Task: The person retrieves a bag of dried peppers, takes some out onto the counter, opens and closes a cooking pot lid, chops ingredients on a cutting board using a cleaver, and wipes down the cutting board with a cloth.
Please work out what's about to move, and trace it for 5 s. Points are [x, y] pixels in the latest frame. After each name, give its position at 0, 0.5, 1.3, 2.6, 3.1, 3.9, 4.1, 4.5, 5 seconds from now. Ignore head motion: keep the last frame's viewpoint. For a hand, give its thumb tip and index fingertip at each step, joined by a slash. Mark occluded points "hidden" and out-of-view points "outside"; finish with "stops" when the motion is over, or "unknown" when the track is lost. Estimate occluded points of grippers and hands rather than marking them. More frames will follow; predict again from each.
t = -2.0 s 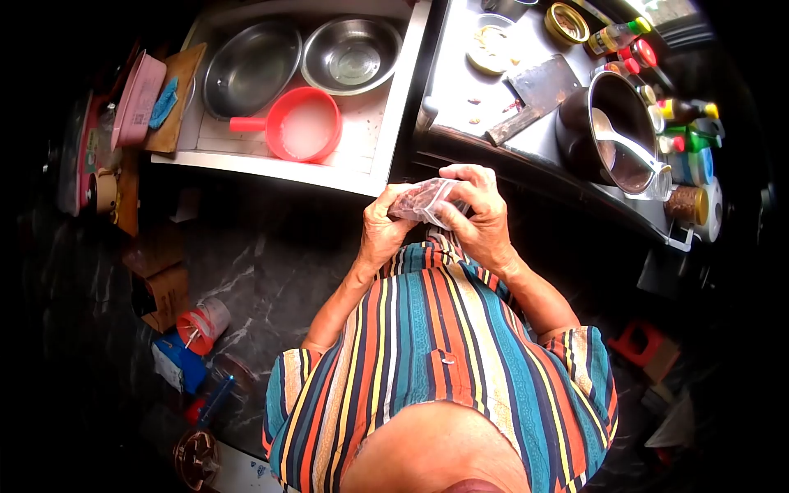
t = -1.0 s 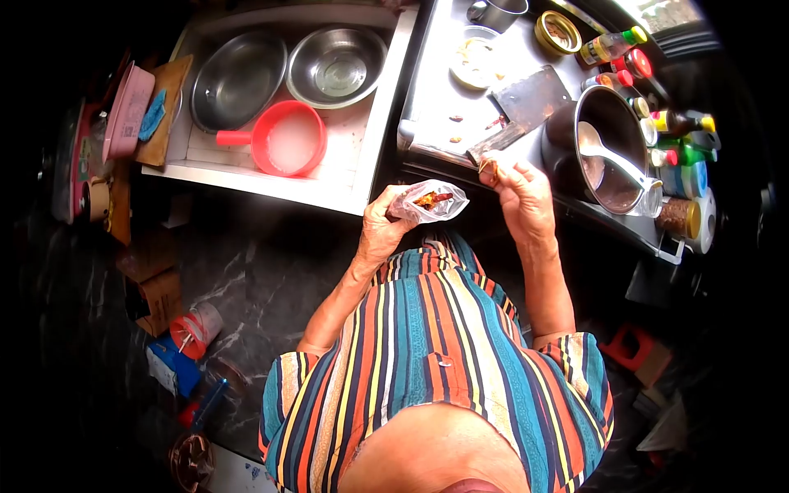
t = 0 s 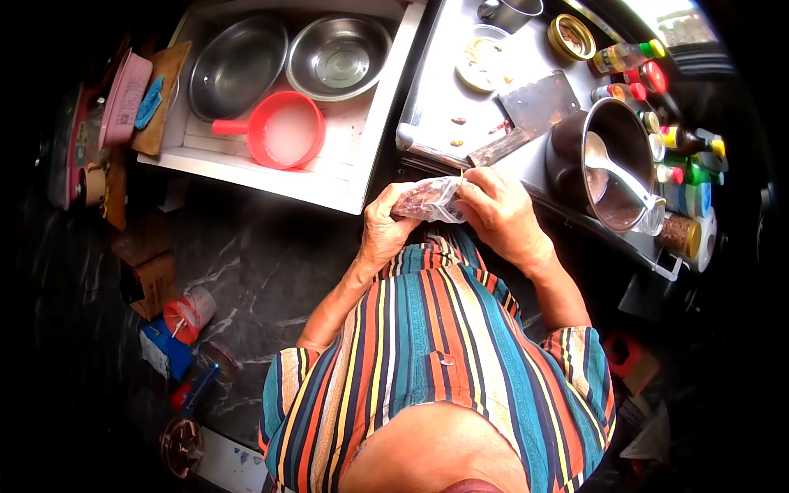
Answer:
clear zip bag of dried peppers: [429, 200] [424, 200] [417, 200] [278, 350] [258, 352] [213, 395] [224, 413] [220, 415] [151, 353]
left hand: [428, 214]/[422, 188] [426, 212]/[421, 187] [424, 212]/[420, 186] [285, 331]/[273, 329] [267, 336]/[255, 332] [231, 385]/[223, 380] [230, 397]/[225, 394] [225, 413]/[223, 417] [164, 364]/[160, 368]
right hand: [464, 205]/[460, 189] [458, 208]/[456, 196] [446, 207]/[443, 192] [306, 330]/[293, 327] [273, 329]/[262, 333] [227, 376]/[236, 370] [228, 405]/[234, 400] [228, 409]/[215, 393] [169, 365]/[166, 361]

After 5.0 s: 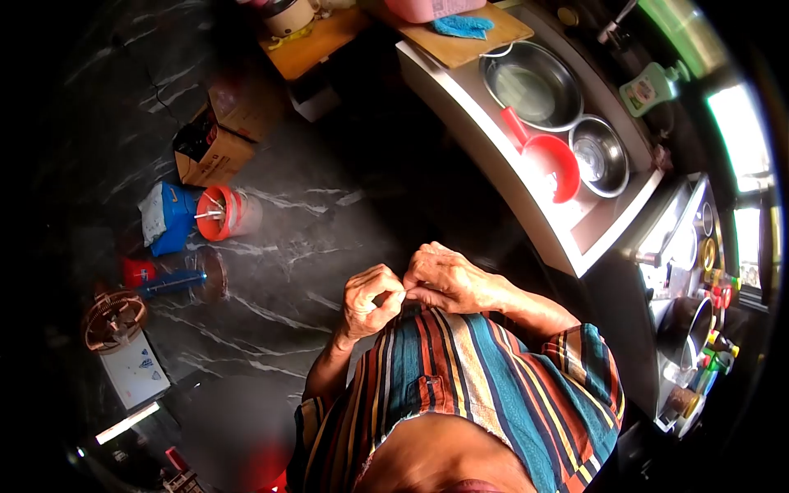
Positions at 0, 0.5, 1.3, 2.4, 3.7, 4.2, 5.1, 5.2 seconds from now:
clear zip bag of dried peppers: [423, 267] [378, 121] outside outside hidden hidden hidden hidden
pink plastic basin: [434, 7] [434, 7] [434, 7] outside hidden hidden hidden hidden
left hand: [402, 291]/[397, 293] [364, 123]/[359, 123] outside outside [523, 301]/[529, 304] [568, 395]/[571, 397] [690, 424]/[699, 426] [705, 415]/[712, 419]
right hand: [412, 297]/[414, 288] [395, 132]/[398, 126] outside outside [525, 353]/[530, 355] [547, 433]/[549, 434] [632, 452]/[638, 451] [641, 448]/[646, 447]

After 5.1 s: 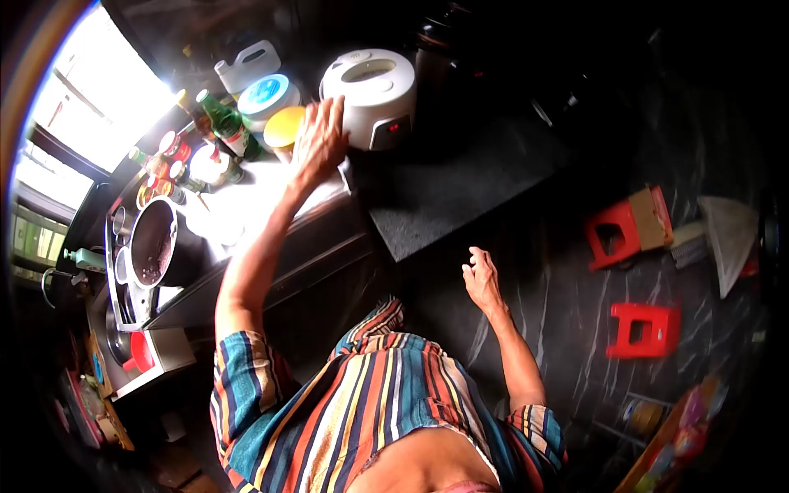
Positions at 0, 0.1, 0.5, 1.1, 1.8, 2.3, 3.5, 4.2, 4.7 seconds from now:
metal pressure cooker lid with black knob: [444, 31] [444, 31] [444, 31] [444, 31] [454, 9] [484, 14] [507, 141] [506, 137] [520, 95]
left hand: [345, 129]/[340, 93] [348, 72]/[347, 37] outside outside [449, 150]/[449, 143] [460, 158]/[460, 154] [425, 201]/[422, 201] [427, 196]/[426, 191] [429, 182]/[424, 173]
right hand: [469, 265]/[473, 248] [473, 233]/[476, 217] [468, 199]/[467, 184] [492, 36]/[490, 24] outside outside [514, 129]/[507, 104] [515, 125]/[507, 101] [530, 88]/[530, 60]

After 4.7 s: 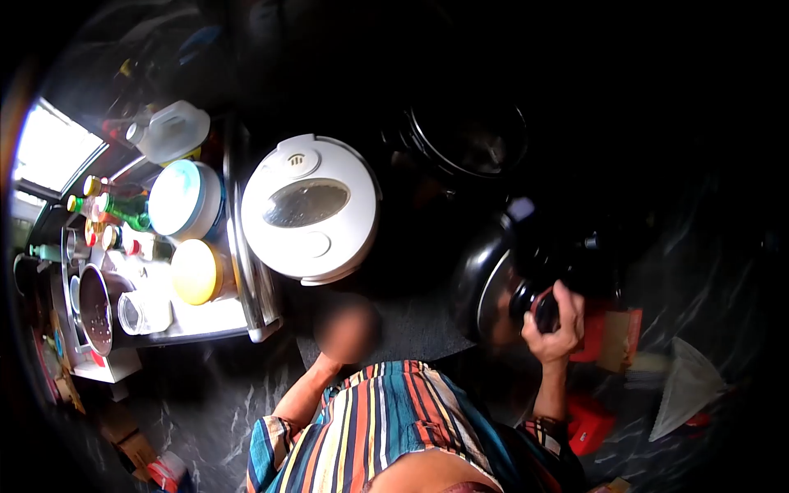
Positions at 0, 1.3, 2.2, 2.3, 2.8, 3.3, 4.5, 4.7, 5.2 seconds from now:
metal pressure cooker lid with black knob: [518, 290] [449, 125] [392, 211] [392, 211] [392, 211] [392, 211] [392, 211] [392, 211] hidden
left hand: [363, 331]/[360, 320] [358, 316]/[355, 314] [311, 395]/[309, 394] [314, 411]/[314, 409] [281, 431]/[283, 432] [245, 442]/[247, 444] [270, 394]/[271, 393] [263, 392]/[263, 389] [208, 445]/[211, 445]
right hand: [532, 310]/[559, 278] [451, 106]/[484, 70] [325, 376]/[312, 372] [330, 395]/[320, 392] [297, 443]/[293, 439] [255, 457]/[249, 454] [295, 371]/[291, 367] [280, 387]/[274, 384] [210, 447]/[205, 445]

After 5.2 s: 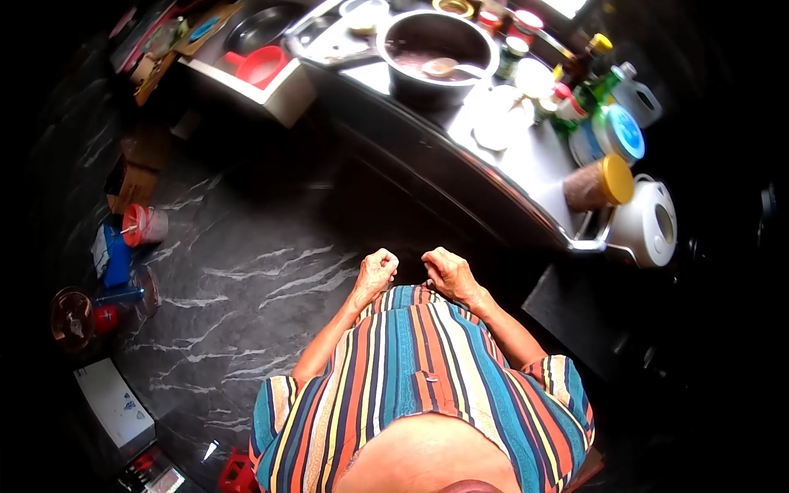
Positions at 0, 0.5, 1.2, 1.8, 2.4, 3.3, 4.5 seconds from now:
metal cleaver: hidden [377, 40] [377, 40] [384, 31] [318, 18] [120, 117] [214, 0]
left hand: [395, 261]/[394, 264] [300, 185]/[301, 190] [320, 58]/[328, 48] [327, 48]/[330, 36] [259, 20]/[265, 33] [104, 114]/[109, 121] [137, 85]/[138, 87]
right hand: [428, 264]/[427, 258] [332, 151]/[331, 145] [334, 57]/[336, 49] [347, 59]/[377, 52] [276, 63]/[305, 57] [121, 119]/[132, 112] [208, 9]/[215, 4]

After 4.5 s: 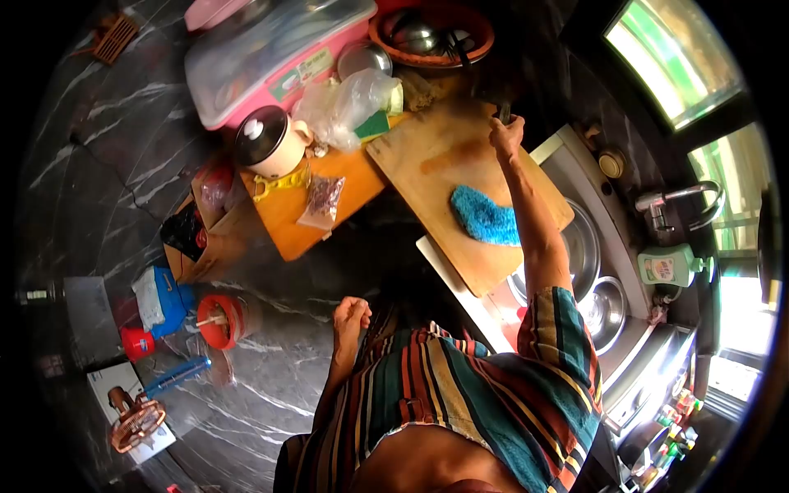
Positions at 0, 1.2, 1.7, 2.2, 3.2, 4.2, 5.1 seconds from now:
blue cloth: [485, 217] [483, 216] [496, 166] [366, 139] [378, 160] [378, 160] hidden
wooden cutting board: [466, 187] [466, 187] [466, 187] [466, 187] [472, 193] [518, 253] [510, 427]
left hand: [364, 301]/[366, 305] [367, 193]/[365, 196] [356, 210]/[355, 214] [310, 202]/[298, 197] [416, 129]/[407, 119] [508, 148]/[485, 136] [572, 404]/[569, 386]
right hand: [494, 117]/[508, 115] [469, 206]/[485, 182] [481, 153]/[490, 152] [353, 137]/[357, 122] [522, 238]/[544, 244] [555, 343]/[563, 354] [471, 488]/[469, 492]

